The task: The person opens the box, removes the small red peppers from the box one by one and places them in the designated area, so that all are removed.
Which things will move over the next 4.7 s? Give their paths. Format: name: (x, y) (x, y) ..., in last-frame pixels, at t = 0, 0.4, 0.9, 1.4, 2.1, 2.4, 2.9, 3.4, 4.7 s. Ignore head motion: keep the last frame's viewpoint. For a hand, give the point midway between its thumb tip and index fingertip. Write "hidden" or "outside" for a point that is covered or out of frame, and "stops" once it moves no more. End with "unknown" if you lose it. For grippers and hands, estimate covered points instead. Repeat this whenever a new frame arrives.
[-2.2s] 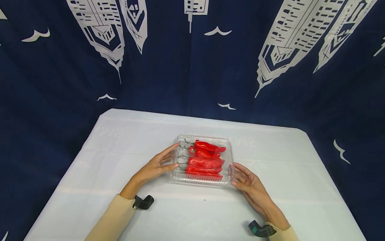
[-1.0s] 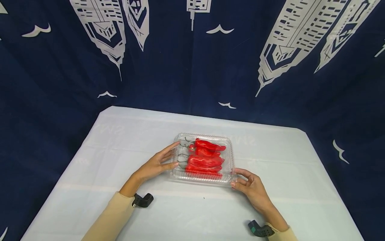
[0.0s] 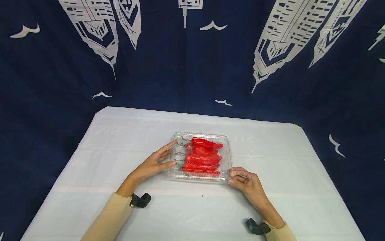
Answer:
right hand: (234, 181) (233, 180) (234, 180) (236, 173) (234, 167) stops

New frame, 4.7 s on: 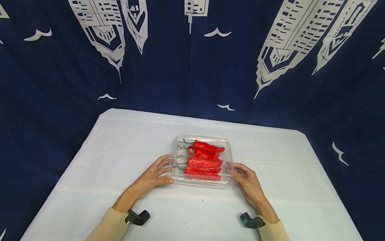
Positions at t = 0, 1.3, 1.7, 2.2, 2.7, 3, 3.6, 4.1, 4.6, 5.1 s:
left hand: (177, 168) (180, 170) (180, 172) (180, 173) (180, 175) (179, 175) (178, 175) (179, 173) (180, 166) (178, 161)

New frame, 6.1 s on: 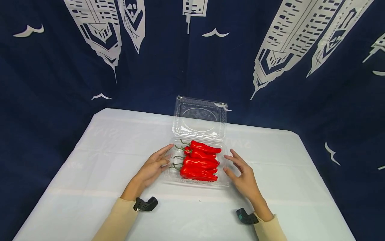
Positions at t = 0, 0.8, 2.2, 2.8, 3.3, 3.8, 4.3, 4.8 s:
small red pepper: (198, 172) (197, 172) (199, 171) (215, 165) (230, 159) (240, 156) (244, 155) (244, 155)
right hand: (227, 163) (199, 173) (197, 171) (215, 164) (231, 158) (241, 155) (245, 155) (246, 154)

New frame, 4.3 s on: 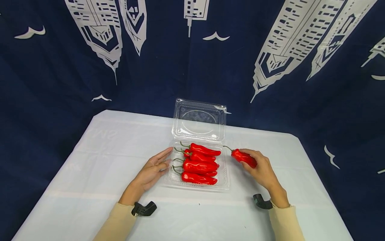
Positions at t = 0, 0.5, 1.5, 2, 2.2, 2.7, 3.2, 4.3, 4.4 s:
right hand: (245, 157) (246, 157) (246, 152) (244, 152) (244, 151) (243, 151) (242, 151) (248, 149) (248, 150)

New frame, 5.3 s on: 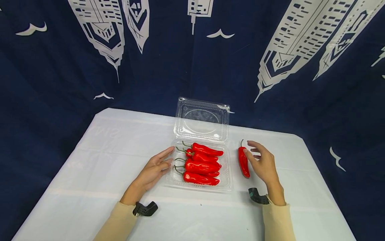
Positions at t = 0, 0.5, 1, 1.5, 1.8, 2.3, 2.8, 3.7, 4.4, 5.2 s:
small red pepper: (203, 166) (203, 166) (203, 166) (203, 166) (202, 166) (202, 167) (202, 168) (201, 169) (208, 165) (215, 161)
right hand: (250, 146) (234, 150) (218, 157) (206, 165) (203, 167) (201, 168) stops

